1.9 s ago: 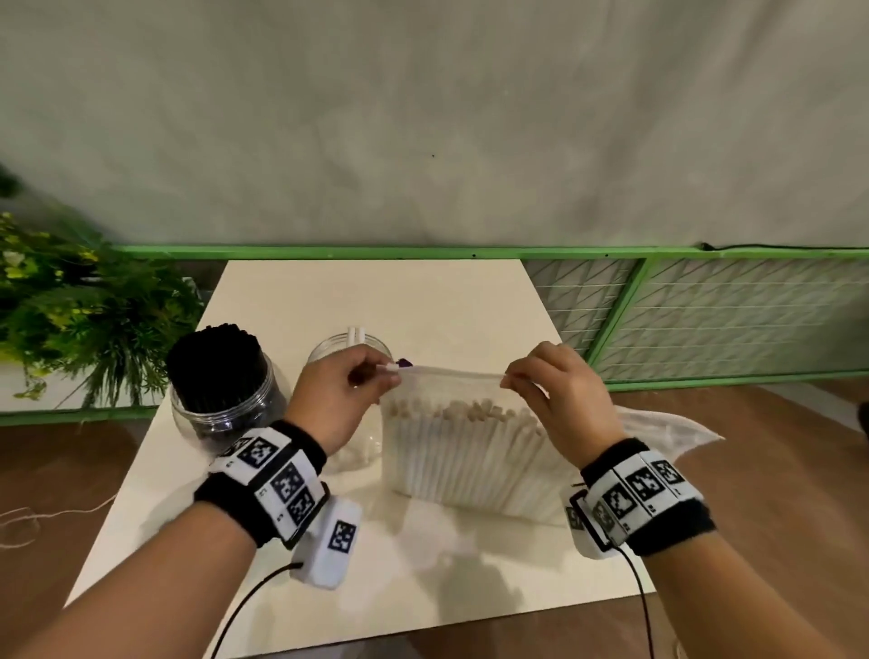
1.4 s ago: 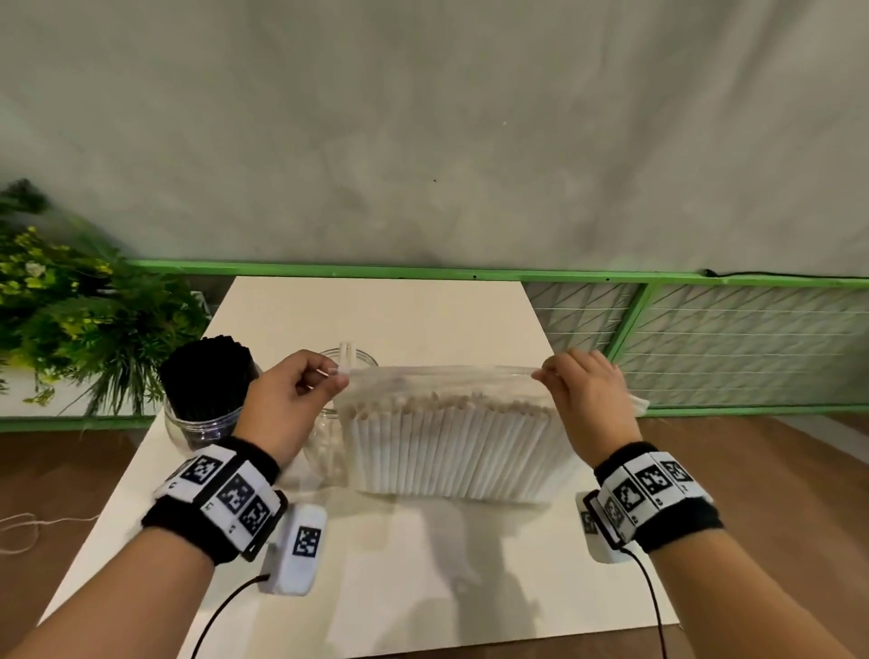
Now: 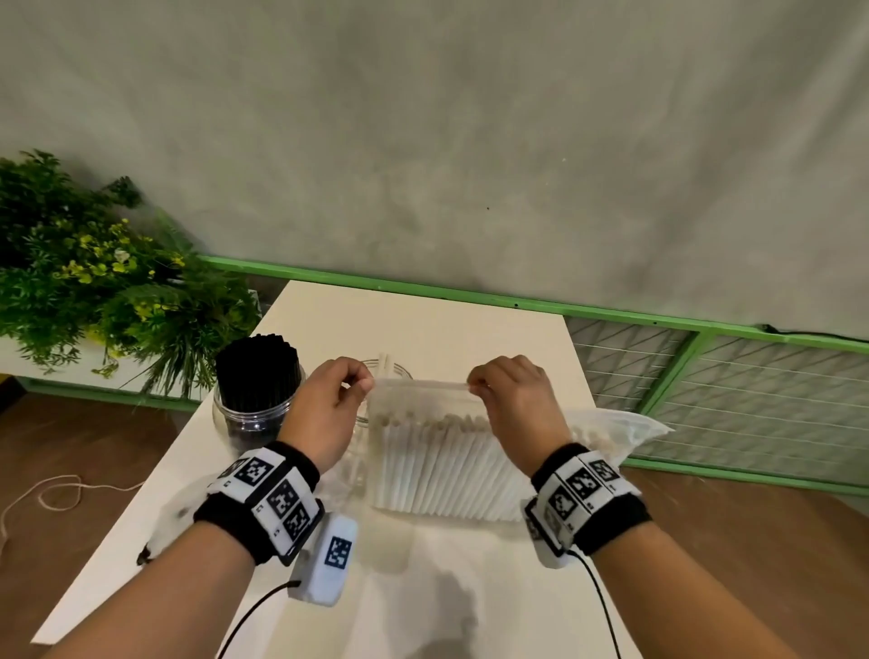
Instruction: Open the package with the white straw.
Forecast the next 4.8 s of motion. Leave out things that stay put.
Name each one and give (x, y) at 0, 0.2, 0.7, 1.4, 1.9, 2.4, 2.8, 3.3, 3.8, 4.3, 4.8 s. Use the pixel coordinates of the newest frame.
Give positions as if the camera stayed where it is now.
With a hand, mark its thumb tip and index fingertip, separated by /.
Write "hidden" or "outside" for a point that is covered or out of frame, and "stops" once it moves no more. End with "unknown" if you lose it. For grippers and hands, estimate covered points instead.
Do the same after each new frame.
clear plastic straw bag: (468, 448) (477, 448) (483, 450) (532, 456) (538, 395) (511, 397) (500, 411) (497, 426) (483, 447) (486, 433) (486, 447)
bundle of white straws: (448, 466) (473, 466) (474, 469) (526, 466) (540, 409) (518, 405) (509, 415) (505, 412) (490, 430) (486, 426) (489, 445)
left hand: (366, 379)/(367, 386) (365, 375)/(366, 382) (356, 374)/(360, 380) (513, 431)/(512, 411) (501, 391)/(493, 350) (455, 362)/(437, 338) (448, 368)/(427, 339) (433, 396)/(432, 382) (430, 384)/(429, 392) (422, 371)/(430, 377) (428, 366)/(439, 372)
right hand: (478, 390)/(473, 386) (565, 395)/(562, 393) (652, 418)/(639, 413) (658, 429)/(679, 405) (649, 406)/(616, 403) (635, 374)/(614, 370) (638, 383)/(616, 373) (626, 390)/(611, 381) (599, 392)/(584, 383) (611, 378)/(595, 371) (611, 382)/(604, 374)

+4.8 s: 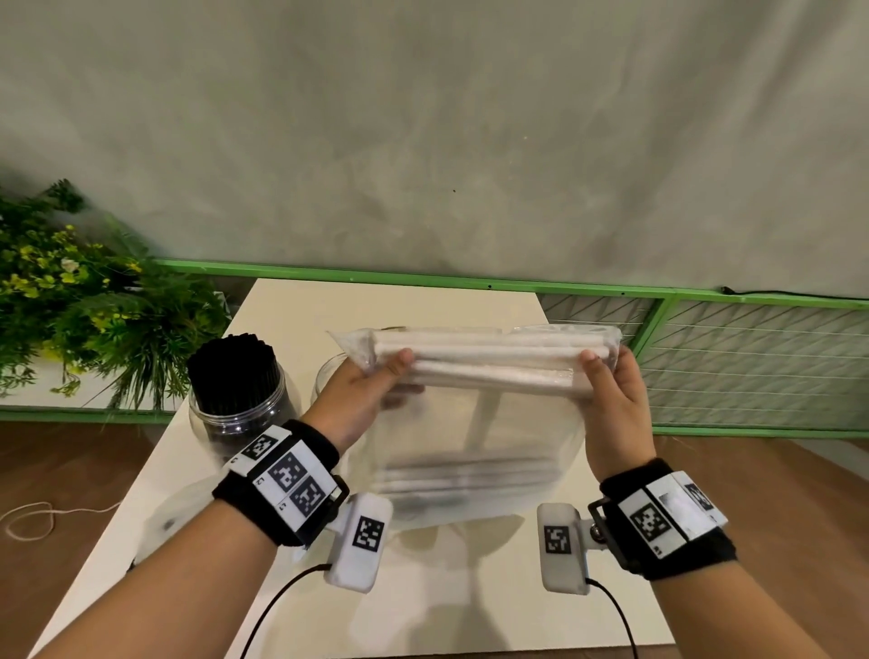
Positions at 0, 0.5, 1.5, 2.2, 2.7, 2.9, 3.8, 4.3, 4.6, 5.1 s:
clear plastic straw bag: (472, 424) (477, 431) (483, 440) (471, 450) (459, 452) (463, 455) (469, 426) (471, 428) (477, 422) (481, 426)
bundle of white straws: (475, 421) (477, 431) (472, 483) (461, 509) (456, 512) (454, 510) (460, 481) (461, 490) (452, 492) (438, 482)
left hand: (409, 350)/(420, 355) (411, 346)/(419, 359) (415, 369)/(423, 354) (391, 361)/(400, 373) (405, 367)/(402, 372) (419, 373)/(416, 375) (405, 473)/(355, 417) (399, 480)/(385, 467) (364, 459)/(359, 461) (363, 447)/(358, 439)
right hand: (587, 350)/(579, 342) (603, 345)/(590, 354) (614, 347)/(597, 363) (600, 360)/(584, 371) (528, 372)/(539, 341) (464, 418)/(469, 384) (508, 361)/(502, 365) (524, 366)/(519, 368) (569, 360)/(556, 365) (574, 373)/(562, 370)

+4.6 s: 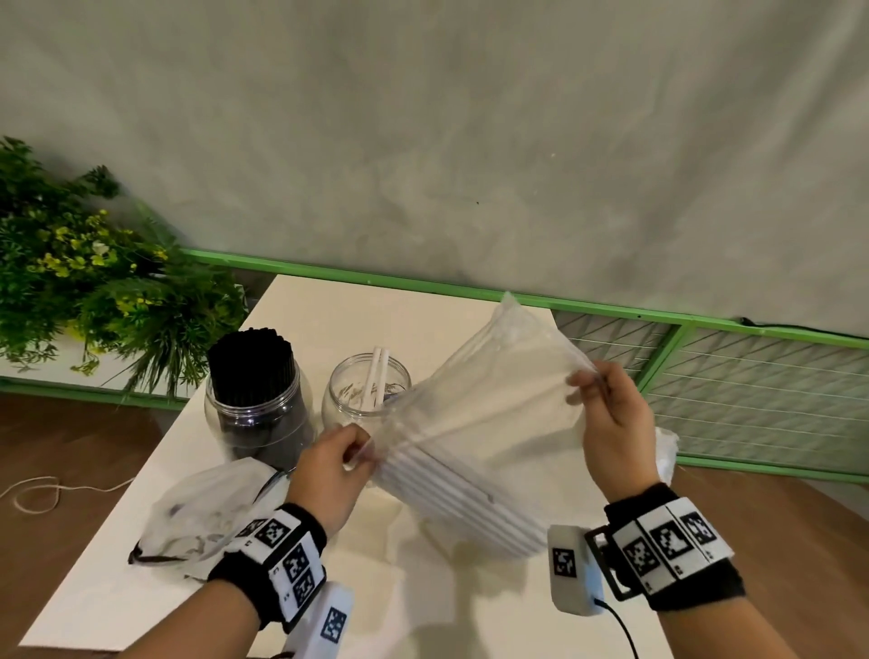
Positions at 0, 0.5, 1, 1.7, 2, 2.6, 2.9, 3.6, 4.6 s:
clear plastic straw bag: (489, 435) (493, 438) (519, 453) (478, 476) (455, 476) (457, 488) (460, 492) (454, 499) (436, 512)
bundle of white straws: (459, 503) (446, 491) (463, 502) (452, 501) (428, 489) (432, 490) (434, 488) (436, 481) (426, 480)
left hand: (372, 462)/(368, 463) (374, 450)/(370, 442) (453, 424)/(441, 413) (449, 440)/(430, 406) (433, 446)/(407, 390) (401, 460)/(403, 439) (390, 468)/(397, 458) (444, 434)/(428, 398) (394, 413)/(397, 427)
right hand: (586, 380)/(574, 384) (590, 393)/(578, 390) (607, 398)/(619, 370) (515, 415)/(499, 414) (508, 445)/(476, 442) (491, 455)/(508, 488) (473, 498)/(475, 463) (430, 517)/(478, 421) (421, 519)/(455, 430)

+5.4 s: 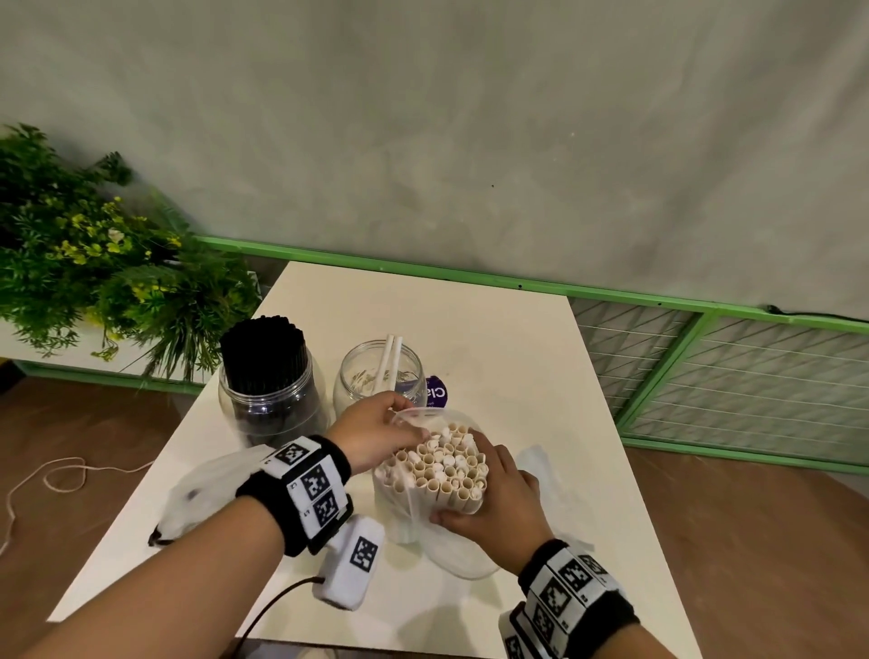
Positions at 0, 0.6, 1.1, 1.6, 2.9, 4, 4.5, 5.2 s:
clear plastic straw bag: (445, 514) (443, 509) (438, 512) (437, 507) (441, 532) (435, 531) (459, 551) (453, 536)
bundle of white straws: (434, 480) (435, 472) (439, 467) (437, 464) (449, 482) (441, 464) (475, 480) (464, 477)
left hand: (428, 434)/(420, 415) (394, 426)/(389, 444) (394, 453)/(390, 410) (390, 436)/(402, 433) (374, 452)/(384, 468) (415, 504)/(390, 456) (507, 484)/(490, 432) (480, 447)/(483, 420)
right hand: (429, 519)/(465, 428) (434, 505)/(469, 423) (427, 505)/(460, 423) (433, 507)/(461, 425) (444, 525)/(456, 480) (444, 505)/(457, 474) (449, 531)/(463, 493) (439, 516)/(463, 486)

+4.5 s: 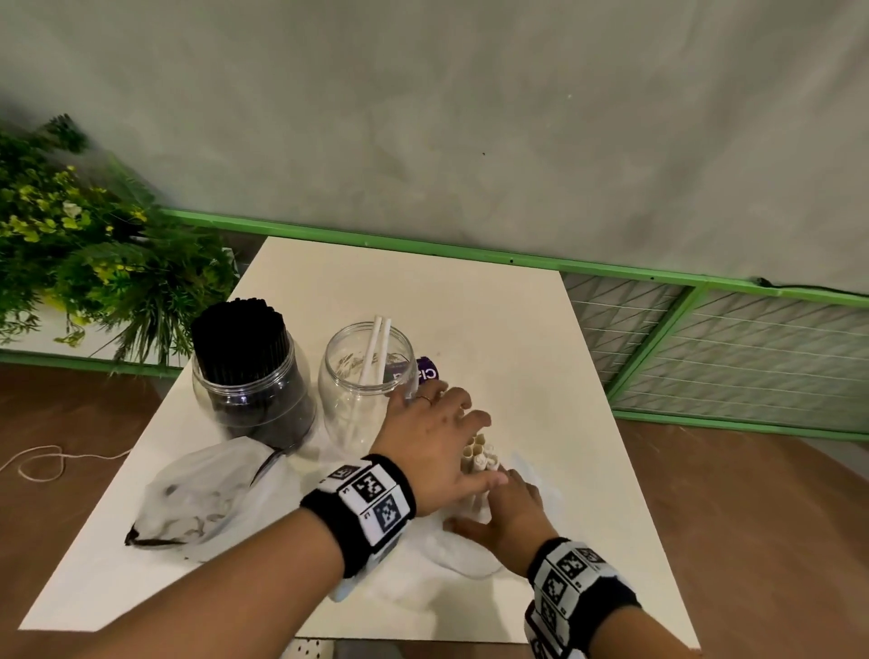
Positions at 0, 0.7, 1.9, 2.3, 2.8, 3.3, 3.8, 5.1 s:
clear plastic straw bag: (455, 541) (448, 523) (447, 518) (433, 523) (447, 524) (455, 519) (446, 522) (445, 530)
bundle of white straws: (471, 469) (459, 465) (444, 468) (439, 479) stops
left hand: (506, 475)/(486, 419) (477, 436)/(479, 408) (468, 432)/(464, 410) (467, 436)/(461, 414) (462, 432)/(458, 410) (460, 432)/(455, 413) (468, 434)/(460, 412) (464, 439)/(457, 419)
right hand: (445, 521)/(457, 480) (434, 503)/(457, 471) (458, 491)/(479, 523) (439, 538)/(468, 445) (462, 541)/(491, 444) (496, 492)/(492, 477) (464, 517)/(475, 438) (443, 549)/(472, 455)

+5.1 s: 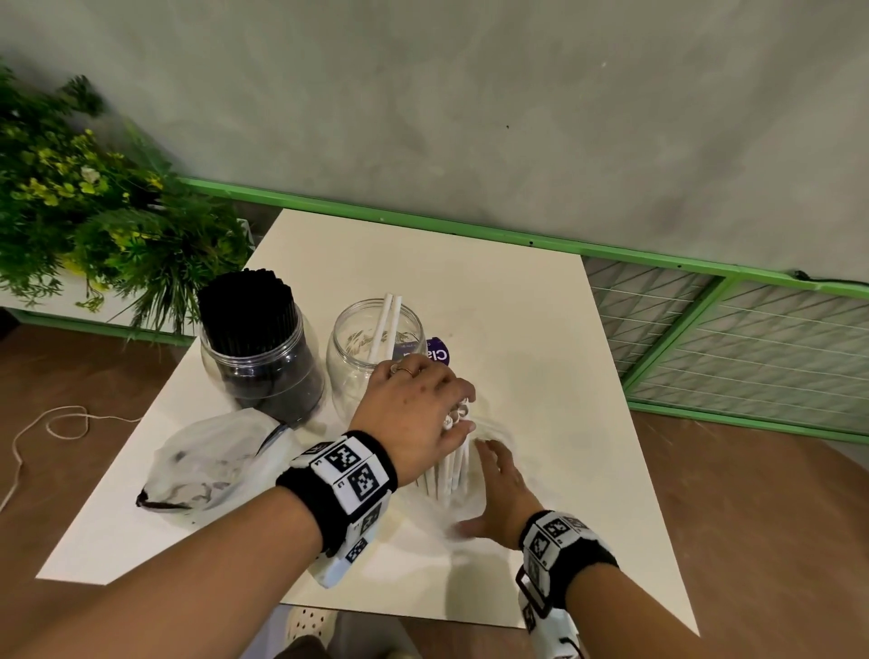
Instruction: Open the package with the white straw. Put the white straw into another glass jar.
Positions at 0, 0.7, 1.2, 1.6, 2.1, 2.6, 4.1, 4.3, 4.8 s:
clear plastic straw bag: (448, 512) (440, 511) (436, 508) (438, 507) (434, 520) (415, 489) (253, 489) (251, 491) (213, 496)
bundle of white straws: (448, 465) (450, 464) (445, 461) (447, 448) (412, 433) (381, 386) (235, 411) (244, 416) (230, 407)
left hand: (471, 424)/(465, 402) (477, 425)/(471, 403) (467, 427)/(465, 402) (474, 417)/(475, 386) (418, 491)/(389, 396) (392, 424)/(381, 367) (218, 412)/(223, 298) (239, 409)/(239, 311) (221, 415)/(234, 340)
right hand: (445, 531)/(479, 439) (439, 534)/(467, 419) (456, 492)/(462, 460) (455, 485)/(465, 471) (457, 488)/(459, 467) (441, 461)/(438, 435) (293, 455)/(302, 442) (294, 464)/(311, 424) (227, 440)/(223, 393)

